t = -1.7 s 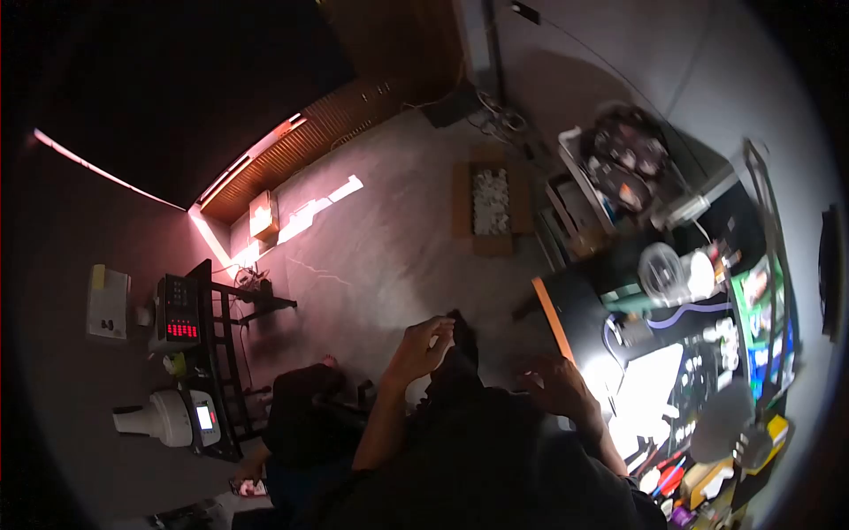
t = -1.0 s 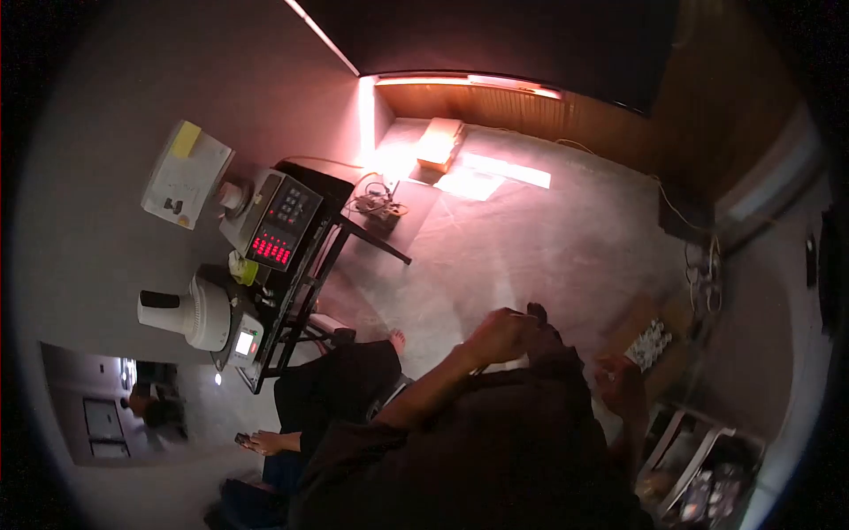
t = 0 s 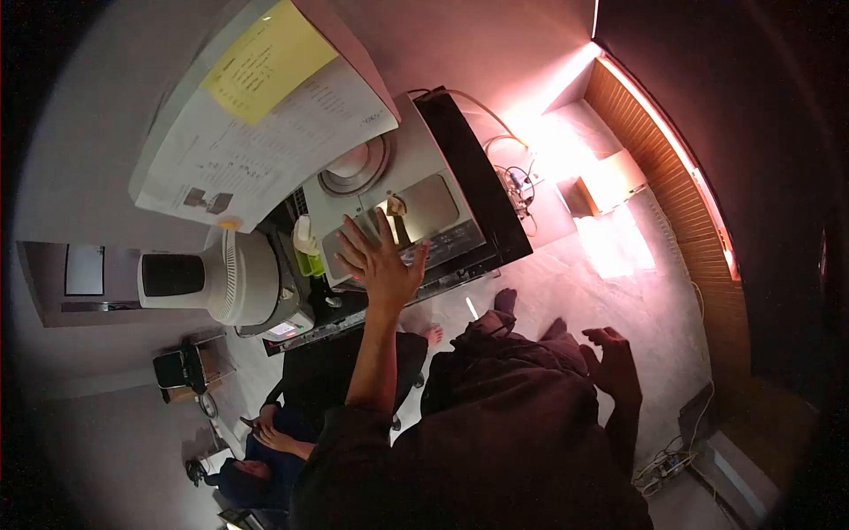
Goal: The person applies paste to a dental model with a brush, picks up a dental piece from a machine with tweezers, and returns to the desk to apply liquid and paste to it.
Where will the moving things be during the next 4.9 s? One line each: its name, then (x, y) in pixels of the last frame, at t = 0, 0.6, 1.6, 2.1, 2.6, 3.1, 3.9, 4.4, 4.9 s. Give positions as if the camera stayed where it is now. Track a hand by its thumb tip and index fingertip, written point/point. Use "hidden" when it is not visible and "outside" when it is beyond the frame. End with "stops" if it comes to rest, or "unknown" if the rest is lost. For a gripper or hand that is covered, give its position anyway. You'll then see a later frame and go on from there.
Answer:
metal tweezers: hidden hidden (500, 248) (497, 243) (504, 221) (522, 218) (509, 227) (511, 227) (525, 228)
beige wedge-shaped firing tray: (395, 205) (395, 205) (395, 205) (395, 205) (395, 205) (396, 210) (396, 216) (401, 217) (409, 219)
left hand: (427, 244)/(377, 213) (424, 241)/(386, 210) (425, 245)/(392, 211) (419, 245)/(391, 216) (417, 245)/(392, 218) (396, 229)/(388, 202) (398, 229)/(389, 209) (403, 231)/(392, 209) (413, 231)/(402, 210)
right hand: (585, 348)/(586, 335) (579, 302)/(579, 289) (509, 259)/(510, 255) (493, 250)/(501, 238) (506, 240)/(513, 238) (525, 241)/(526, 241) (518, 247)/(518, 249) (521, 247)/(521, 251) (534, 252)/(531, 257)

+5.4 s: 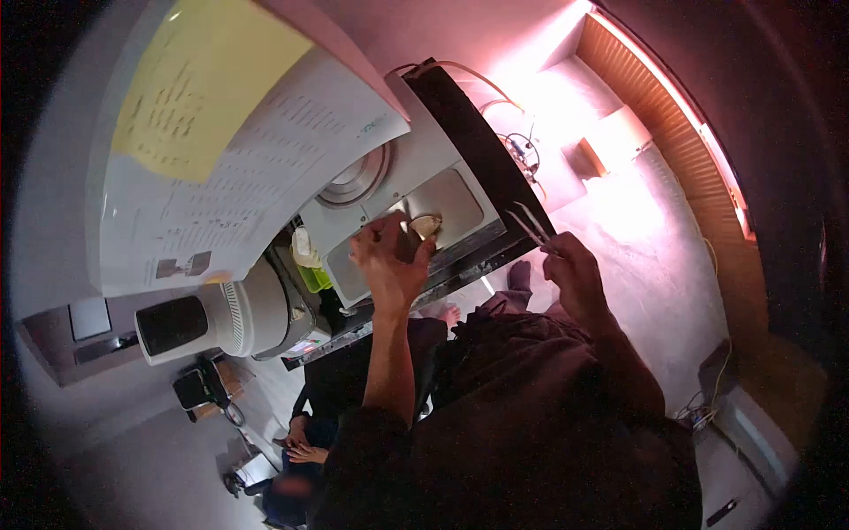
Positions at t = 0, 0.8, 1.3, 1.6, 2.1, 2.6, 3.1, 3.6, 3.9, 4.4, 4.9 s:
metal tweezers: (532, 228) (467, 236) (463, 235) (463, 234) (461, 234) stops
left hand: (427, 239)/(404, 215) (375, 239)/(379, 206) (377, 238)/(385, 206) stops
right hand: (553, 260)/(544, 254) (485, 245)/(487, 257) (480, 247)/(479, 253) (480, 247)/(480, 250) (481, 249)/(483, 231) (479, 252)/(479, 233) stops

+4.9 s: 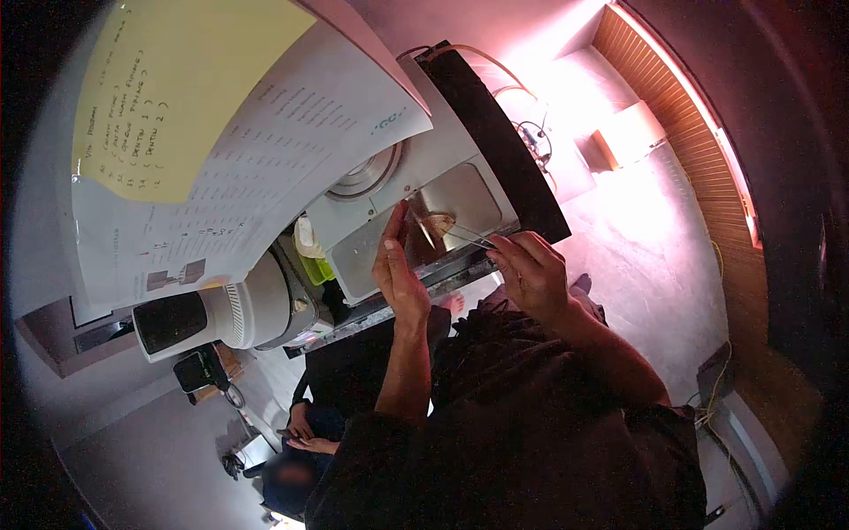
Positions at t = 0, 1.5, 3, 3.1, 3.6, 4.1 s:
metal tweezers: (472, 236) (482, 224) stops
left hand: (384, 239)/(395, 207) (411, 237)/(400, 210) (414, 238)/(411, 228) (415, 238)/(412, 228) (415, 241)/(413, 233) (414, 243)/(409, 234)
right hand: (493, 256)/(494, 238) (501, 244)/(505, 227) (504, 237)/(505, 224) stops

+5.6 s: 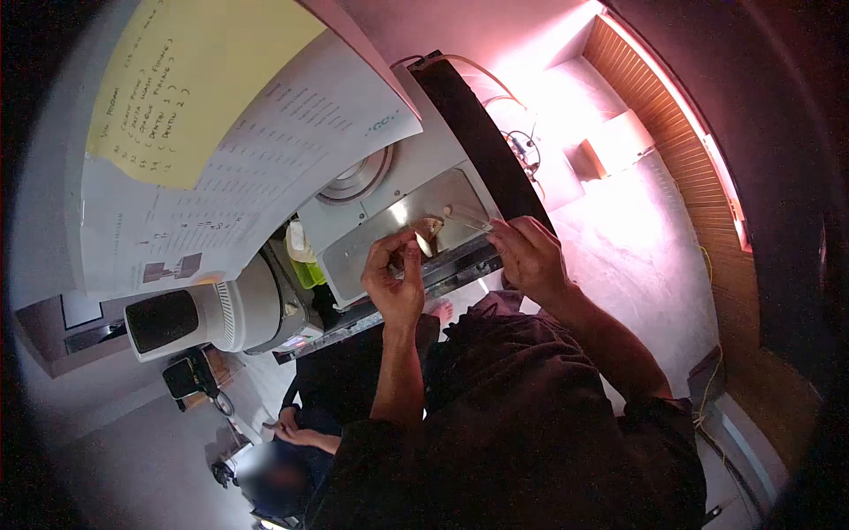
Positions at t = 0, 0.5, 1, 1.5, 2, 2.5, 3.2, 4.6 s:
left hand: (411, 242)/(410, 235) (410, 242)/(409, 235) (412, 237)/(411, 232) (414, 237)/(412, 230) (431, 234)/(419, 240) (433, 228)/(427, 223) stops

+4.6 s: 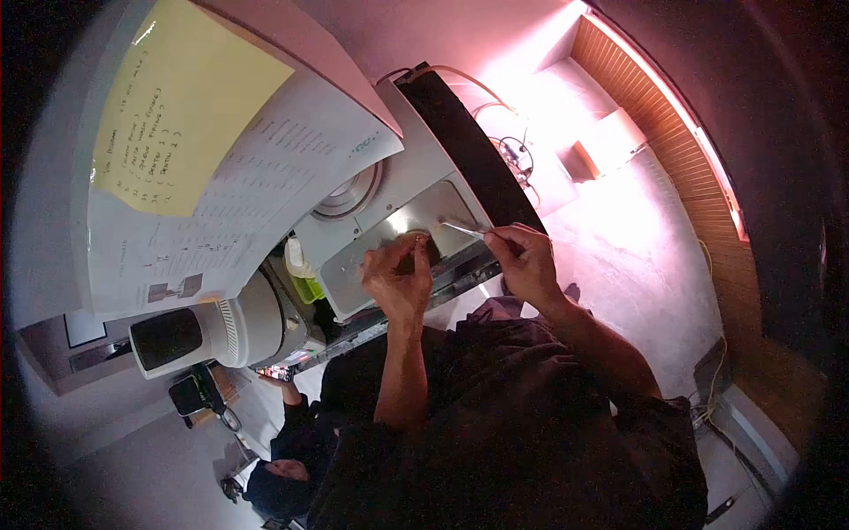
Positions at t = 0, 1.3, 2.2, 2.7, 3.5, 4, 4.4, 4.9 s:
metal tweezers: (466, 229) (463, 227) (462, 225) (463, 228) (463, 226) (473, 212) (469, 219) (470, 209)
left hand: (420, 242)/(417, 236) (401, 248)/(395, 246) (384, 255)/(378, 253) (380, 249)/(369, 255) (390, 280)/(398, 295) stops
right hand: (489, 237)/(488, 234) (486, 235)/(485, 233) (487, 234)/(486, 231) (488, 234)/(488, 232) (487, 230)/(487, 228) (499, 222)/(497, 221) (492, 225)/(494, 223) (493, 219)/(497, 216)

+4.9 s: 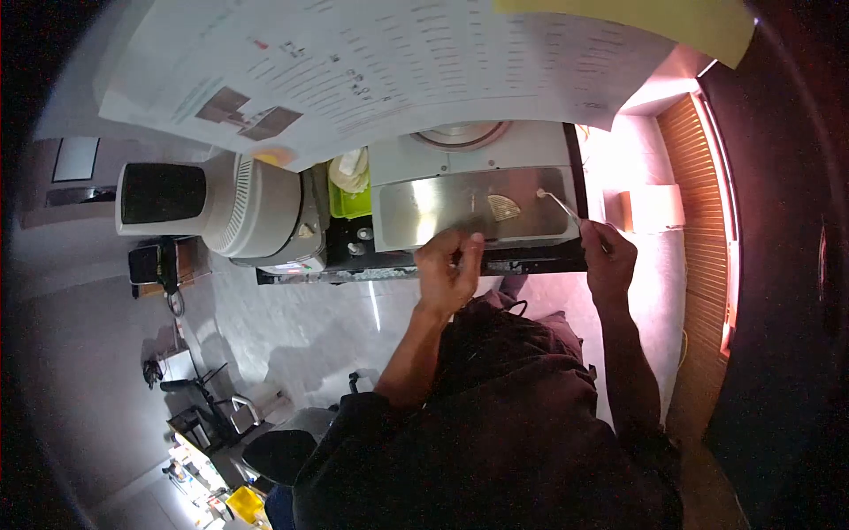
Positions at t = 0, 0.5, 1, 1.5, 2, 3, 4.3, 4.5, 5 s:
metal tweezers: (565, 207) (578, 203) (568, 202) (565, 204) (560, 208) (555, 218) (563, 219) (551, 231) (548, 228)
small dental crown: (541, 193) (555, 185) (547, 188) (541, 190) (536, 195) (527, 205) (541, 204) (525, 218) (523, 218)
left hand: (477, 232)/(467, 255) (386, 240)/(387, 269) (405, 240)/(401, 271) (419, 233)/(415, 263) (449, 223)/(436, 247) (456, 224)/(443, 246) (474, 228)/(456, 241) (475, 230)/(458, 241) (470, 224)/(454, 234)
right hand: (584, 227)/(583, 225) (595, 224)/(589, 221) (589, 222)/(583, 223) (585, 224)/(581, 222) (584, 224)/(581, 224) (578, 231)/(576, 230) (588, 236)/(585, 236) (575, 244)/(572, 242) (575, 240)/(571, 241)

